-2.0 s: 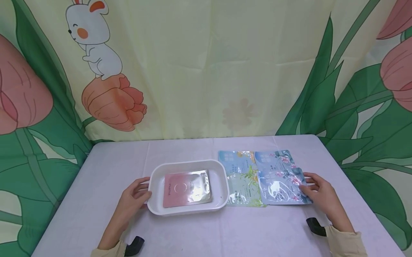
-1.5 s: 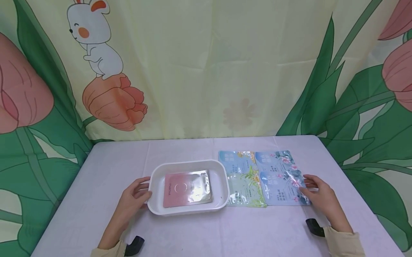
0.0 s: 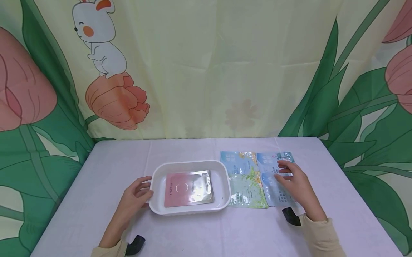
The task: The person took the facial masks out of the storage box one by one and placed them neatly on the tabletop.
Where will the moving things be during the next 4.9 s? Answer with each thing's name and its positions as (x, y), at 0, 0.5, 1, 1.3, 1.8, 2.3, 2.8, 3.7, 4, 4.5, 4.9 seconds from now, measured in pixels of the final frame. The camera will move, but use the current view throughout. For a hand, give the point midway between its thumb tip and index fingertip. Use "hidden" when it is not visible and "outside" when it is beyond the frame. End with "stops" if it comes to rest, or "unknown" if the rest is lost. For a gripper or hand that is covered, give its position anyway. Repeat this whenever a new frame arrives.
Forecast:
pink and silver facial mask packet: (189, 188) (189, 188) (189, 188) (189, 188) (189, 188) (189, 188) (189, 188) (189, 188) (188, 189) (184, 191) (181, 193)
right hand: (279, 170) (264, 167) (249, 169) (242, 171) (231, 172) (218, 175) (209, 178) (204, 181) (205, 182) (205, 182) (201, 184)

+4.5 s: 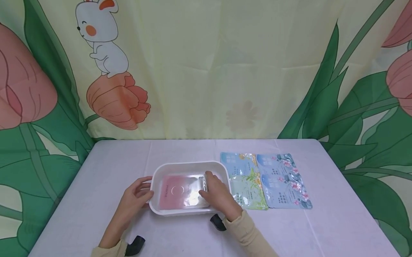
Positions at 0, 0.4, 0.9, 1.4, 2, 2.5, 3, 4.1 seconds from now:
pink and silver facial mask packet: (184, 191) (181, 193) (183, 192) (186, 191) (191, 188) (199, 186) (210, 185) (234, 181)
right hand: (205, 183) (201, 184) (202, 181) (204, 178) (211, 176) (221, 174) (232, 173) (257, 171)

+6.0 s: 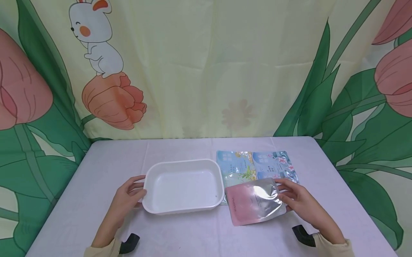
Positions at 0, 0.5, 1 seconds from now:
pink and silver facial mask packet: (256, 202) (252, 212) (248, 219)
right hand: (278, 190) (272, 200) (268, 209)

